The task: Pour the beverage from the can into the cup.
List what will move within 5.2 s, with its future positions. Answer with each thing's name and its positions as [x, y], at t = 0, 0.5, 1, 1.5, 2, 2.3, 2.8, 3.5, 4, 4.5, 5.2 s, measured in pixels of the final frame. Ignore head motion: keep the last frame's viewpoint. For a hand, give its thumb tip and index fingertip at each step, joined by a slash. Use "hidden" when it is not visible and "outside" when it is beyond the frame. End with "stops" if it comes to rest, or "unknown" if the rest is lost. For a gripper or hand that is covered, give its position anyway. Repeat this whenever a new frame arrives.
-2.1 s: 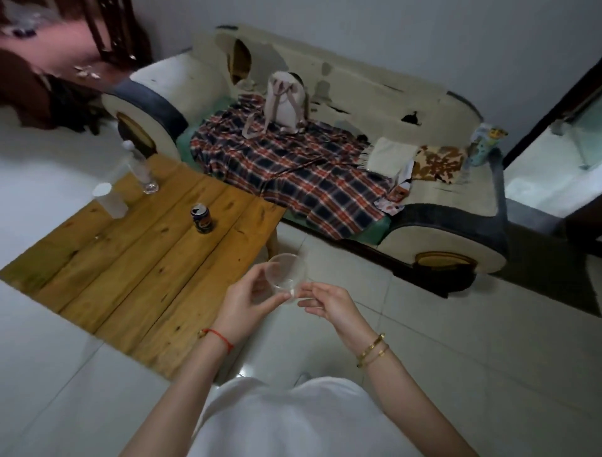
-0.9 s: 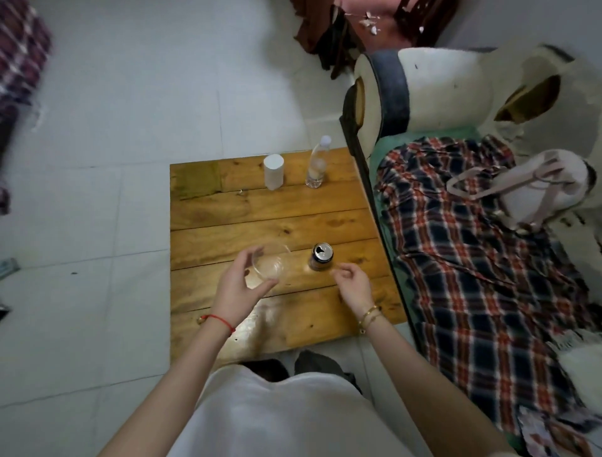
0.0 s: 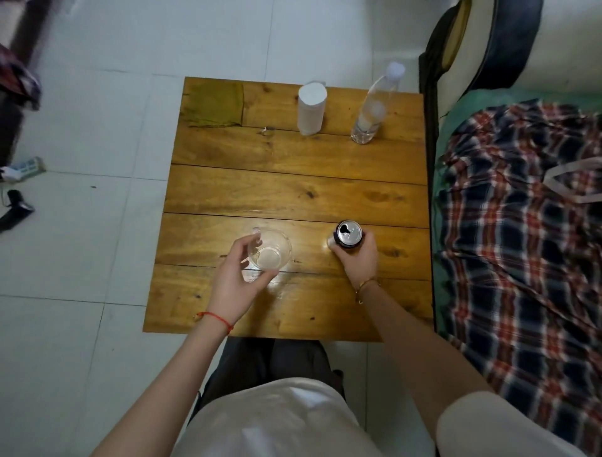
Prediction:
clear plastic cup: [269, 252] [271, 236] [305, 230] [308, 230] [298, 226] [299, 226] [298, 223] [301, 222] [296, 220] [288, 225] [284, 226]
blue Pepsi can: [346, 236] [365, 231] [425, 220] [411, 214] [403, 198] [401, 193] [403, 184] [402, 187] [402, 180] [398, 184] [390, 188]
left hand: [278, 272]/[260, 237] [285, 260]/[267, 211] [320, 272]/[301, 201] [321, 273]/[301, 199] [313, 266]/[288, 194] [314, 268]/[289, 194] [315, 263]/[289, 193] [319, 263]/[291, 193] [314, 262]/[288, 191] [306, 267]/[280, 196] [304, 270]/[278, 198]
right hand: [330, 245]/[354, 234] [346, 248]/[373, 221] [401, 265]/[446, 183] [394, 275]/[424, 164] [388, 259]/[415, 141] [389, 254]/[409, 134] [392, 243]/[409, 120] [392, 244]/[407, 129] [393, 237]/[407, 119] [389, 243]/[402, 124] [385, 251]/[391, 131]

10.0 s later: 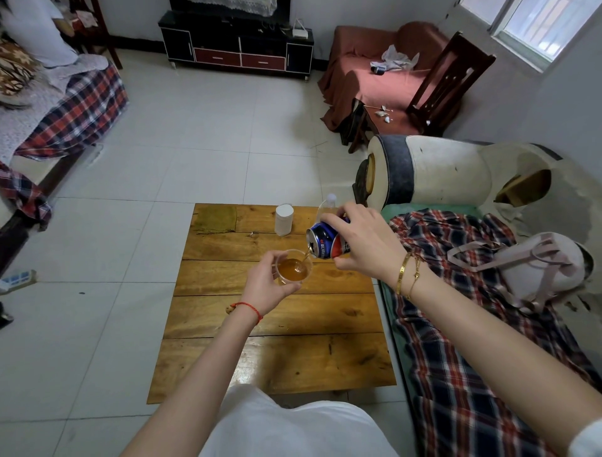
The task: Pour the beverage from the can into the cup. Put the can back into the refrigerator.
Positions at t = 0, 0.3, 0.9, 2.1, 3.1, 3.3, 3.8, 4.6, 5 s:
clear plastic cup: [293, 268] [294, 266] [284, 256] [266, 313] [272, 310] [272, 310] hidden hidden hidden
blue Pepsi can: [327, 240] [326, 241] [332, 247] [317, 305] [320, 297] [314, 289] [279, 293] [212, 381] outside
left hand: [302, 285]/[289, 255] [304, 283]/[291, 253] [294, 274]/[281, 248] [273, 327]/[261, 308] [261, 323]/[251, 313] [269, 309]/[272, 308] [261, 297]/[271, 307] [192, 394]/[210, 389] outside
right hand: [334, 258]/[324, 217] [329, 259]/[323, 220] [321, 260]/[334, 236] [307, 313]/[320, 298] [311, 305]/[325, 288] [305, 299]/[319, 276] [272, 301]/[282, 270] [214, 384]/[201, 353] outside

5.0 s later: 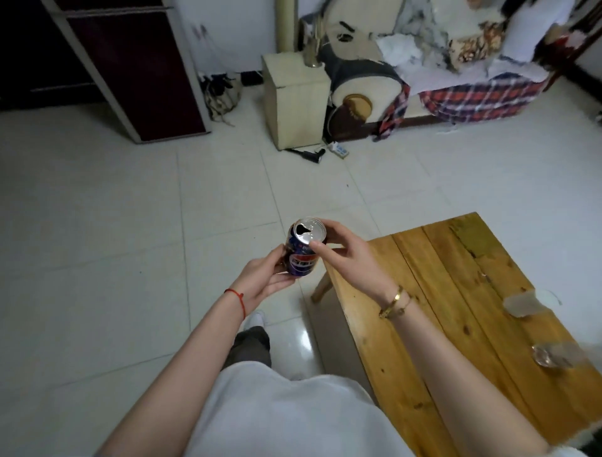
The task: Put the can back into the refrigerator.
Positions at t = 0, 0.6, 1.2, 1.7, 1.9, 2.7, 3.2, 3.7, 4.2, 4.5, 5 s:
blue Pepsi can: [304, 248] [153, 183] [74, 118] [29, 42] [13, 21] outside outside outside outside outside outside
dark red upper refrigerator door: [108, 5] [108, 5] [108, 5] [108, 5] [108, 5] [108, 5] [108, 5] [108, 5] [108, 5] outside outside
left hand: [285, 246]/[293, 256] [141, 191]/[156, 203] [66, 127]/[78, 138] [22, 50]/[37, 63] [6, 30]/[17, 41] outside outside outside outside outside outside
right hand: [311, 242]/[313, 221] [144, 168]/[146, 157] [63, 100]/[67, 96] [18, 21]/[20, 20] [2, 2]/[3, 1] outside outside outside outside outside outside

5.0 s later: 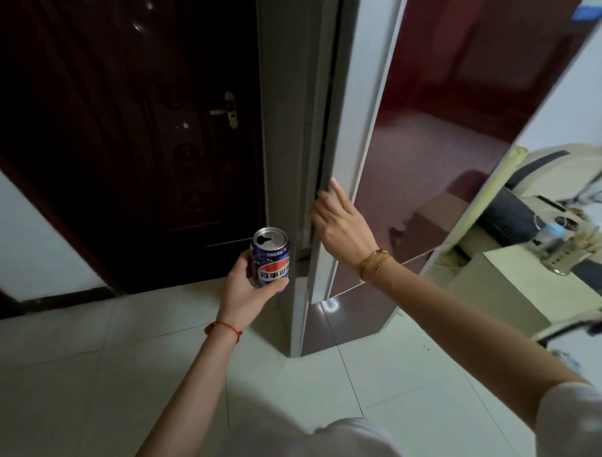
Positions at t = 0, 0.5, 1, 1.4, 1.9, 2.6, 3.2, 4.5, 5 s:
blue Pepsi can: [270, 257] [337, 277] [460, 350] [582, 388] outside outside outside outside outside
dark red upper refrigerator door: [442, 141] [458, 182] [553, 211] outside outside outside outside outside outside
left hand: [285, 284]/[267, 255] [347, 310]/[328, 265] [464, 392]/[441, 329] [585, 437]/[553, 365] outside outside outside outside outside
right hand: [323, 214]/[316, 204] [418, 282]/[404, 264] outside outside outside outside outside outside outside

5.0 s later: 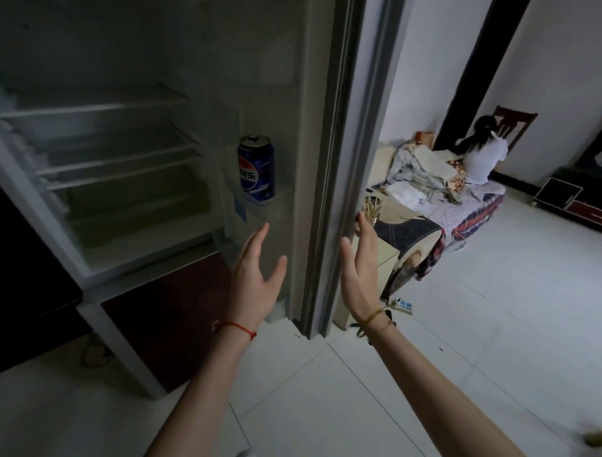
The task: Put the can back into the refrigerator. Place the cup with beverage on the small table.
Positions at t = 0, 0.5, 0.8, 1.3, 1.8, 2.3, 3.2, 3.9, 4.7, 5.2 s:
dark red upper refrigerator door: [296, 160] [234, 176] [182, 183] [116, 133] [87, 122] [79, 112] [97, 135] [97, 135] [97, 135] hidden
left hand: [284, 257]/[267, 222] [236, 285]/[213, 251] [180, 293]/[158, 263] [74, 278]/[47, 251] [11, 255]/outside outside outside [86, 281]/[91, 255] [173, 403]/[198, 380] outside
right hand: [346, 237]/[361, 213] [266, 283]/[273, 241] [196, 291]/[194, 248] [77, 255]/[68, 217] [7, 222]/[0, 185] outside [60, 226]/[64, 198] [159, 264]/[179, 243] outside outside

